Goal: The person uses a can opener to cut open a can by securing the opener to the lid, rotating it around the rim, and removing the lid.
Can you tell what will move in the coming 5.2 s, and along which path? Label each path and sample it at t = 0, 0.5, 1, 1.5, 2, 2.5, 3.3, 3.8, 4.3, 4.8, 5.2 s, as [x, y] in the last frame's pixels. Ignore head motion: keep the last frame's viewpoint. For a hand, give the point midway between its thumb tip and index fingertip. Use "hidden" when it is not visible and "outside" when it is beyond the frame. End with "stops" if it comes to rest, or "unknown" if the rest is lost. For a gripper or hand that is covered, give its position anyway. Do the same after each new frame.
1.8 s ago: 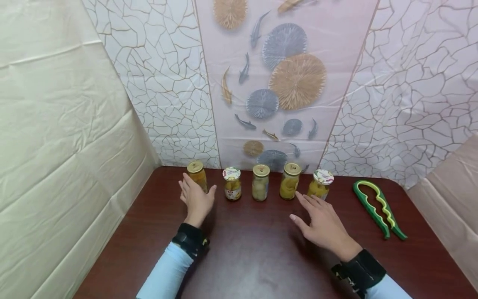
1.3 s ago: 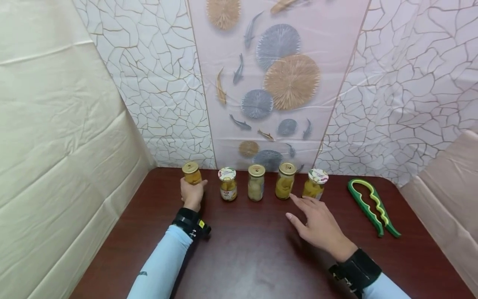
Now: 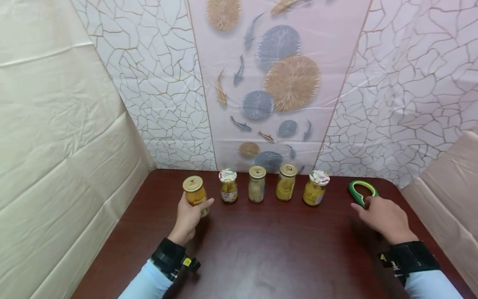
glass jar of orange fruit: [196, 197] [210, 203] [217, 207] [224, 208] [236, 207] [245, 206] [259, 208] stops
gold metal jar lid: [193, 184] [208, 188] [214, 192] [221, 194] [233, 191] [244, 189] [264, 190] [264, 193] stops
green and yellow jar opener: [366, 194] [368, 199] [368, 200] [369, 195] [355, 175] [307, 176] [264, 195] stops
left hand: [211, 192] [225, 199] [232, 202] [238, 204] [250, 205] [259, 203] [274, 201] stops
right hand: [362, 209] [371, 218] [377, 220] [379, 207] [367, 192] [323, 192] [284, 207] [282, 211] [279, 209] [276, 203] [277, 203]

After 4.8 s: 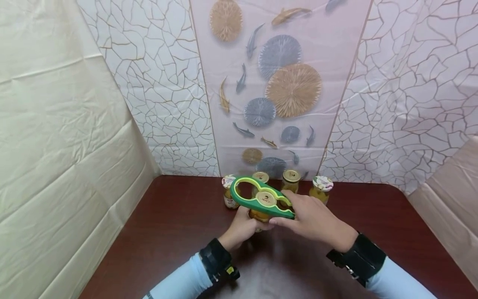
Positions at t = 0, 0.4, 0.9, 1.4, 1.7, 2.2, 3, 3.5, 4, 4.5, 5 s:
glass jar of orange fruit: [261, 216] [260, 216] [259, 214] [259, 217] [258, 222] [256, 222] [244, 221] [237, 214] [211, 206] [195, 198] [193, 191]
gold metal jar lid: [266, 199] [266, 199] [264, 196] [261, 197] [261, 200] [261, 200] [282, 181] [285, 185] [289, 188] stops
green and yellow jar opener: [265, 199] [265, 200] [263, 197] [261, 198] [260, 201] [260, 201] [281, 181] [283, 185] [288, 188] stops
left hand: [275, 210] [275, 209] [275, 207] [274, 217] [273, 220] [270, 223] [258, 227] [252, 218] [224, 206] [209, 197] [206, 190]
right hand: [278, 208] [279, 208] [277, 205] [276, 203] [275, 206] [275, 205] [294, 188] [296, 190] [301, 197] stops

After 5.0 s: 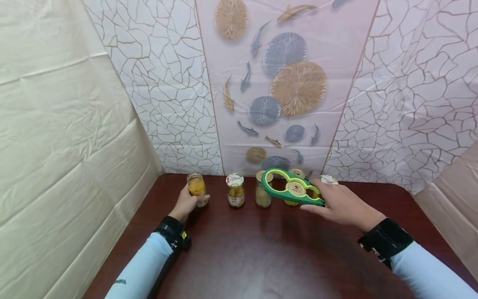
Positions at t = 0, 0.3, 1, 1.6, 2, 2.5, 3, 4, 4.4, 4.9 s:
gold metal jar lid: [296, 189] [295, 189] [294, 189] [295, 190] [290, 190] [277, 193] [277, 193] [255, 199] [222, 218] [205, 221]
green and yellow jar opener: [294, 189] [293, 189] [292, 189] [293, 190] [288, 190] [276, 193] [276, 193] [289, 182] [319, 161] [332, 159]
left hand: [210, 188] [210, 188] [211, 196] [234, 196] [249, 198] [275, 180] [278, 180] [262, 197] [233, 215] [217, 219]
right hand: [308, 197] [306, 196] [306, 197] [307, 198] [302, 197] [289, 199] [289, 200] [303, 188] [332, 174] [346, 173]

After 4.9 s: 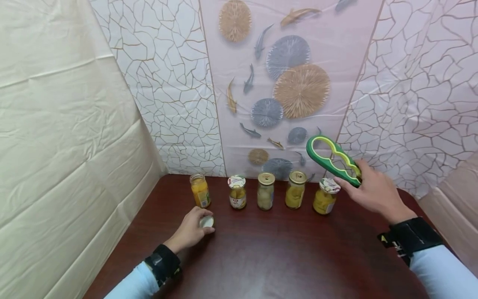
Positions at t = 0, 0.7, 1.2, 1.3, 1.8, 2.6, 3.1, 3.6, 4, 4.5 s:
green and yellow jar opener: [335, 162] [332, 164] [328, 165] [328, 166] [321, 164] [314, 170] [311, 171] [309, 171] [300, 176] [283, 188]
short labeled glass jar of yellow fruit: [238, 197] [238, 197] [238, 197] [238, 197] [238, 197] [238, 197] [237, 195] [237, 195] [245, 203] [260, 209]
white patterned jar lid: [237, 182] [237, 182] [237, 182] [237, 182] [237, 182] [237, 182] [236, 181] [235, 182] [243, 189] [262, 199]
left hand: [219, 220] [212, 224] [212, 224] [212, 223] [232, 207] [236, 191] [245, 190] [247, 189] [255, 197] [271, 203]
right hand: [348, 176] [345, 177] [342, 177] [341, 178] [335, 177] [327, 179] [322, 180] [321, 180] [312, 184] [296, 193]

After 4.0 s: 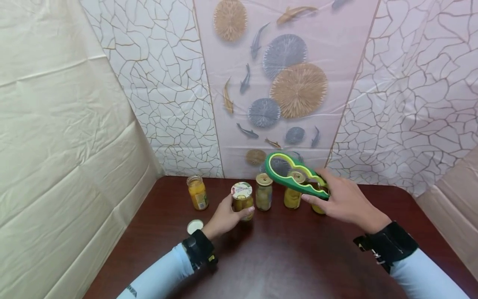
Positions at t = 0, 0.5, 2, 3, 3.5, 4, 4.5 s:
green and yellow jar opener: [298, 177] [281, 190] [272, 200] [270, 201] [269, 200] [269, 207] [270, 201]
short labeled glass jar of yellow fruit: [243, 206] [259, 211] [265, 215] [263, 217] [264, 216] [265, 229] [263, 227]
white patterned jar lid: [241, 190] [260, 200] [273, 199] [271, 201] [271, 199] [270, 207] [272, 201]
left hand: [254, 198] [270, 204] [280, 206] [279, 205] [278, 204] [279, 220] [274, 219]
right hand: [310, 185] [294, 194] [286, 202] [289, 203] [291, 205] [292, 207] [293, 202]

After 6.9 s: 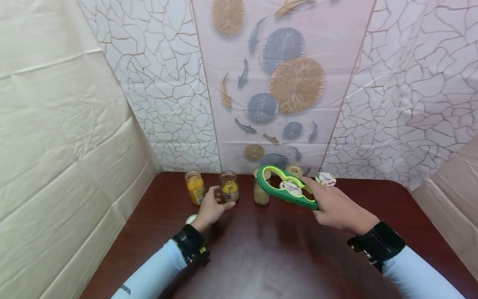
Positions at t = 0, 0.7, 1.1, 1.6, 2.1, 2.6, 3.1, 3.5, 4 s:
green and yellow jar opener: [289, 188] [285, 186] [273, 188] [273, 189] [269, 190] [279, 183] [292, 169] [303, 164] [306, 164]
white patterned jar lid: [291, 189] [287, 187] [275, 188] [276, 190] [271, 190] [261, 198] [249, 200] [239, 206] [229, 220]
left hand: [233, 193] [249, 198] [274, 184] [277, 179] [274, 178] [267, 189] [258, 197] [248, 205] [238, 221]
right hand: [309, 192] [305, 189] [294, 190] [292, 192] [288, 190] [296, 184] [309, 174] [319, 171] [322, 171]

